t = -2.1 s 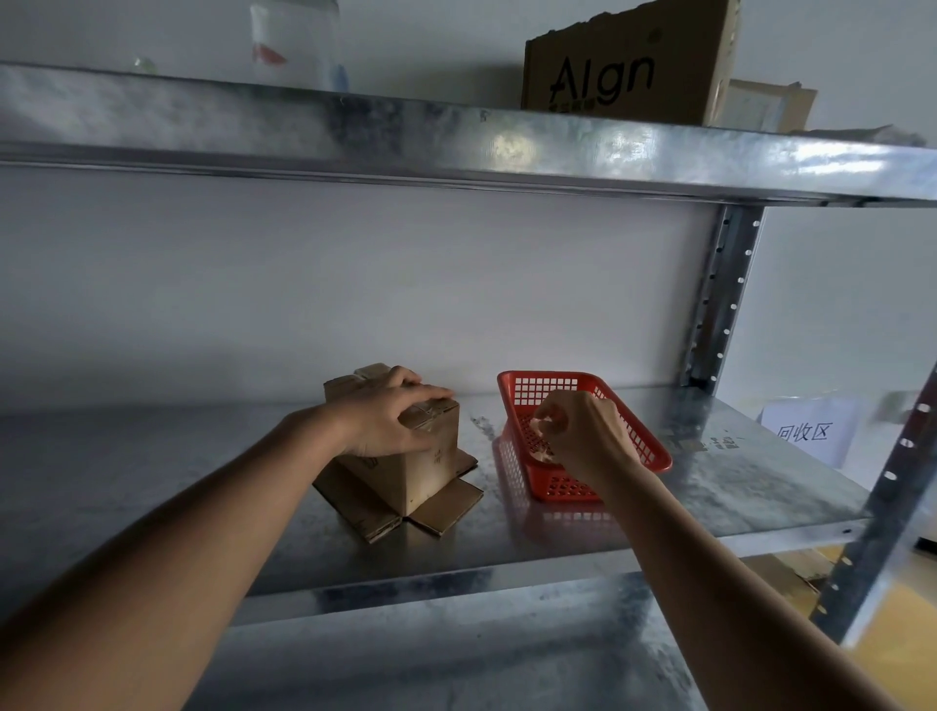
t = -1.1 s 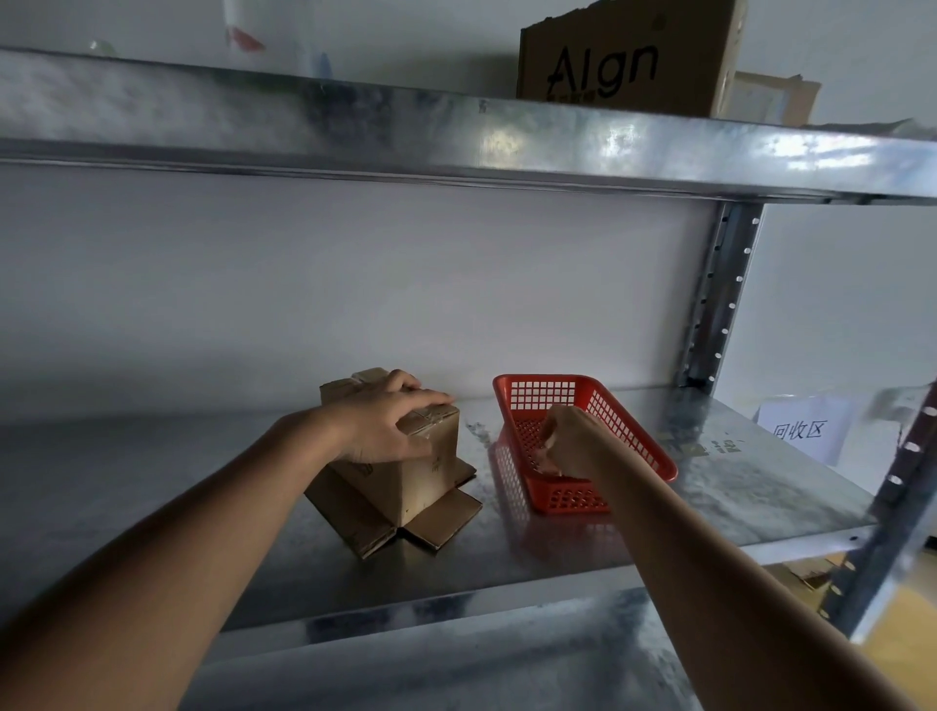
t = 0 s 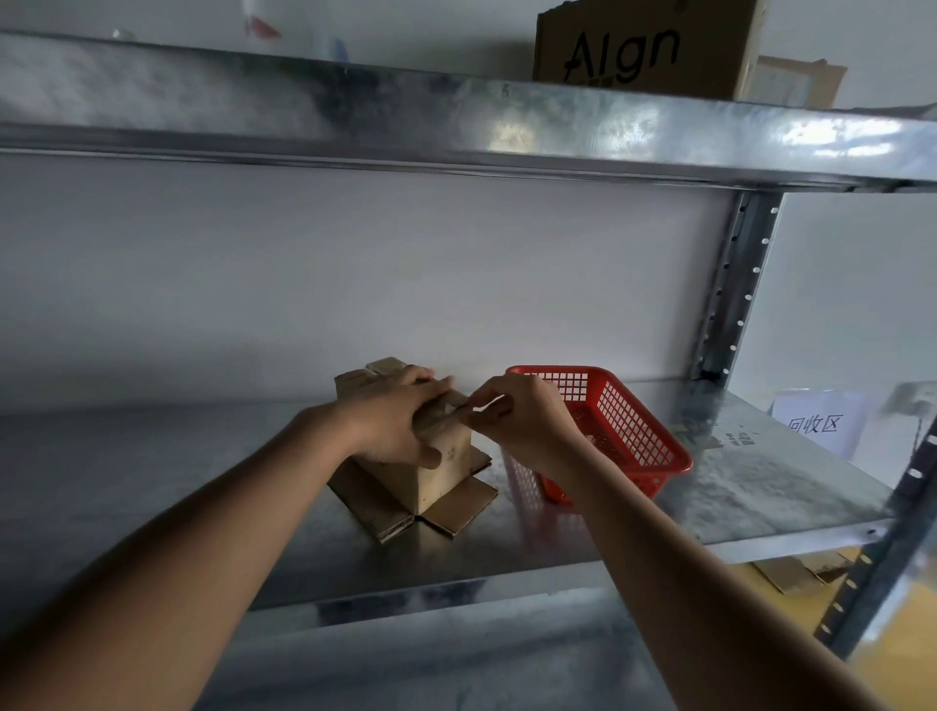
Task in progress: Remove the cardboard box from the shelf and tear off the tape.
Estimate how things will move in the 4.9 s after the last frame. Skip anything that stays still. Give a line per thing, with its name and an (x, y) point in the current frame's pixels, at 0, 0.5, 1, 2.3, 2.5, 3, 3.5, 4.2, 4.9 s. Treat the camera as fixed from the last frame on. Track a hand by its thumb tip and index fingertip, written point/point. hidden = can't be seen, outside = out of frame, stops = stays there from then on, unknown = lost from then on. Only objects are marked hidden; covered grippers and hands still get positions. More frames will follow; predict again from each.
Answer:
cardboard box with white label: (411, 450) (397, 458) (381, 465) (372, 466) (372, 466) (370, 467) (374, 468) (369, 473) (368, 462)
left hand: (442, 460)/(451, 376) (468, 461)/(416, 405) (445, 455)/(425, 383) (429, 455)/(427, 382) (428, 455)/(425, 380) (428, 453)/(425, 380) (423, 456)/(429, 385) (404, 461)/(423, 387) (370, 440)/(377, 395)
right hand: (464, 418)/(469, 408) (446, 414)/(446, 409) (445, 415)/(448, 412) (469, 429)/(448, 417) (458, 421)/(447, 416) (443, 425)/(441, 423) (449, 418)/(442, 433) (423, 432)/(417, 419) (408, 401)/(413, 407)

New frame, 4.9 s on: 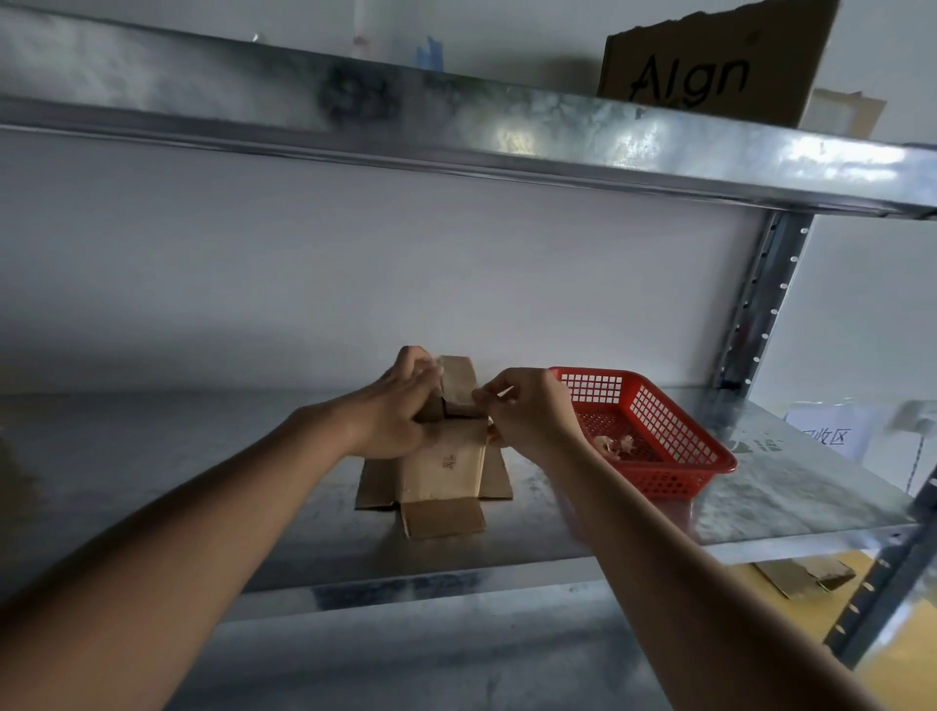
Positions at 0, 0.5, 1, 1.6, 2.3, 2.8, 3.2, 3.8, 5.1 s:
cardboard box with white label: (436, 450) (401, 460) (403, 463) (385, 468) (379, 468) (379, 465) (376, 462) stops
strip of clear tape: hidden (443, 381) (455, 383) (439, 374) (389, 389) (435, 378) (501, 363) hidden (482, 402)
left hand: (440, 429)/(441, 387) (430, 422)/(398, 385) (428, 430)/(409, 375) (372, 445)/(395, 389) (370, 443)/(398, 403) (385, 433)/(394, 397) (370, 425)/(412, 394) (415, 438)/(410, 406) (424, 428)/(408, 399)
right hand: (476, 394)/(481, 400) (458, 386)/(460, 389) (478, 372)/(482, 374) (467, 358)/(467, 352) (388, 385)/(383, 383) (458, 358)/(436, 348) (517, 346)/(508, 334) (473, 368)/(470, 352) (490, 406)/(483, 389)

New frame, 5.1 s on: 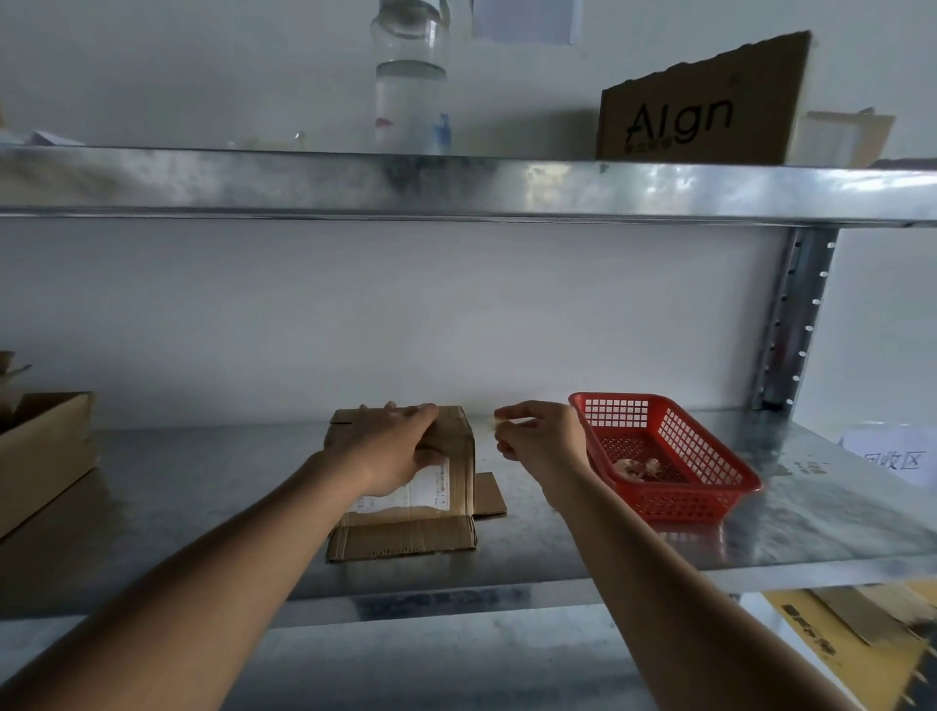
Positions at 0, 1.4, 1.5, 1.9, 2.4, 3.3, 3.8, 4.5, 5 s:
cardboard box with white label: (406, 478) (514, 474) (512, 475) (511, 475) (514, 475) (498, 484) (488, 489) (466, 483) (475, 478)
strip of clear tape: (499, 427) (639, 455) (637, 464) hidden hidden hidden hidden hidden hidden
left hand: (445, 451)/(432, 426) (554, 454)/(537, 422) (555, 454)/(537, 423) (554, 454)/(534, 423) (555, 454)/(537, 418) (402, 416)/(417, 431) (451, 482)/(440, 419) (434, 509)/(418, 412) (415, 476)/(411, 457)
right hand: (507, 431)/(500, 415) (632, 459)/(646, 456) (639, 465)/(641, 454) (630, 458)/(637, 447) (614, 418)/(606, 415) (554, 409)/(561, 409) (555, 465)/(547, 423) (526, 462)/(541, 407) (581, 436)/(558, 411)

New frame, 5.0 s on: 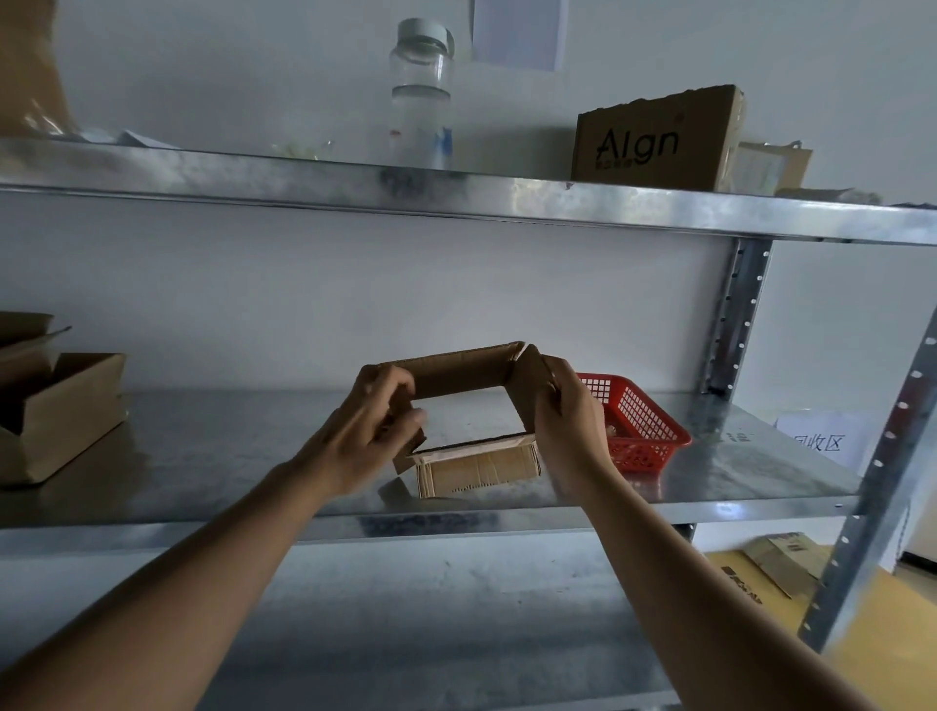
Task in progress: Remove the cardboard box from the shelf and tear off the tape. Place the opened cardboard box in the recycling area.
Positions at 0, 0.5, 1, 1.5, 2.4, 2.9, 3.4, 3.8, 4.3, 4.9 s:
cardboard box with white label: (466, 416) (466, 418) (468, 435) (497, 461) outside outside outside outside outside (834, 562)
left hand: (421, 410)/(417, 399) (409, 445)/(384, 385) (424, 416)/(376, 333) (444, 431)/(435, 382) (846, 670)/(812, 593) outside outside outside outside (826, 548)/(802, 530)
right hand: (546, 388)/(530, 369) (551, 395)/(535, 365) (549, 407)/(577, 355) (559, 451)/(592, 393) outside outside outside outside outside (857, 543)/(847, 526)

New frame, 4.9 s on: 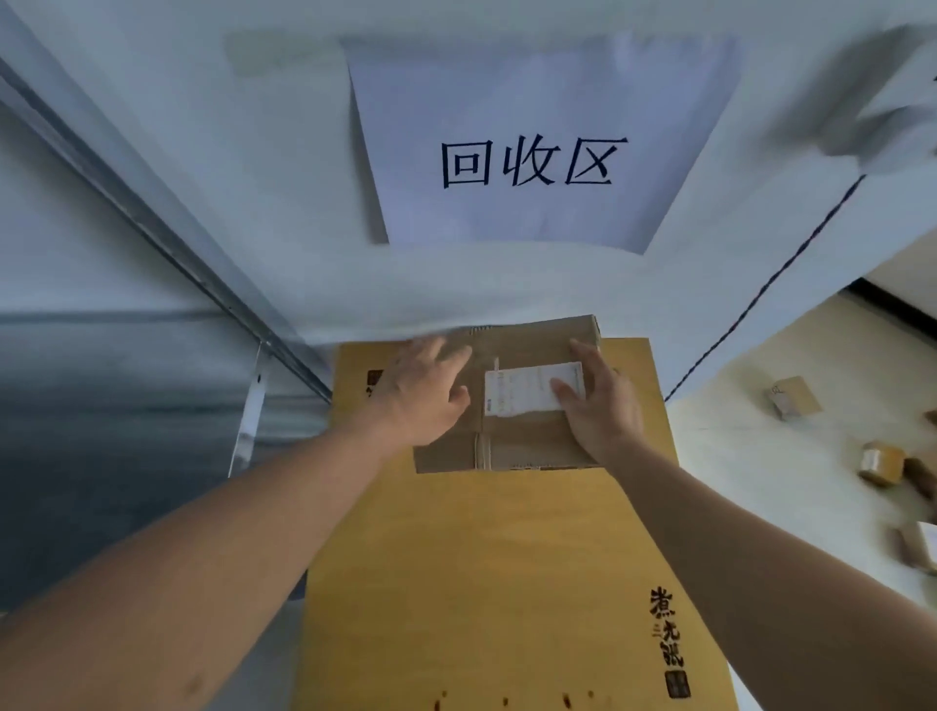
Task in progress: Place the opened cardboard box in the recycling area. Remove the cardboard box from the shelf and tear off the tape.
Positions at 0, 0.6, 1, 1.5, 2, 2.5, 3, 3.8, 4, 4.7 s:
cardboard box with white label: (507, 397) (502, 396) (502, 399) (502, 397) (492, 373) stops
left hand: (465, 390)/(464, 345) (469, 408)/(478, 366) (467, 412)/(482, 369) (467, 409)/(481, 366) (461, 395)/(468, 352) (475, 468)/(456, 389) outside unknown
right hand: (557, 376)/(575, 339) (543, 378)/(557, 346) (511, 416)/(519, 360) (494, 420)/(517, 362) (509, 399)/(519, 364) (529, 482)/(532, 406) unknown

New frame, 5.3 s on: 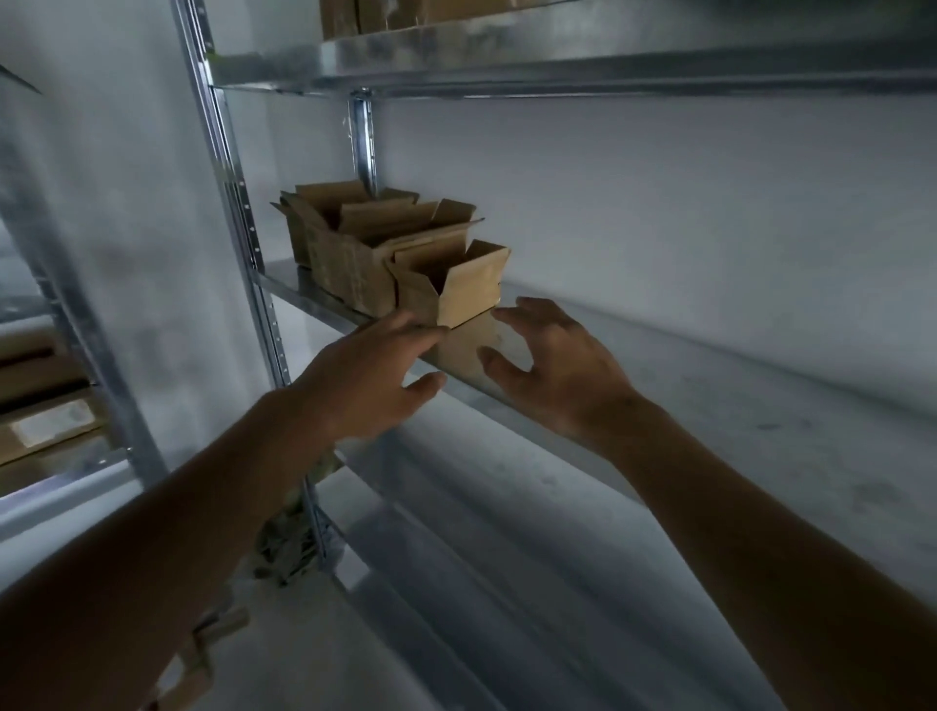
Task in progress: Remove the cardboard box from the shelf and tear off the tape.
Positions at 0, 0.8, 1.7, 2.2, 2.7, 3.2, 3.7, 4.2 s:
small brown cardboard box: (451, 283) (442, 293) (491, 281) (584, 352) (633, 398) (659, 406) stops
left hand: (445, 374)/(447, 327) (401, 308)/(410, 293) (442, 253)/(443, 235) (553, 327)/(584, 291) (611, 381)/(646, 368) (664, 402)/(684, 385) (669, 383)/(672, 389) (666, 387)/(685, 389)
right hand: (478, 350)/(494, 309) (405, 273)/(425, 274) (475, 284)/(474, 284) (642, 287)/(608, 315) (676, 391)/(652, 404) (688, 408)/(699, 417) (709, 410)/(700, 418) (709, 429)/(720, 415)

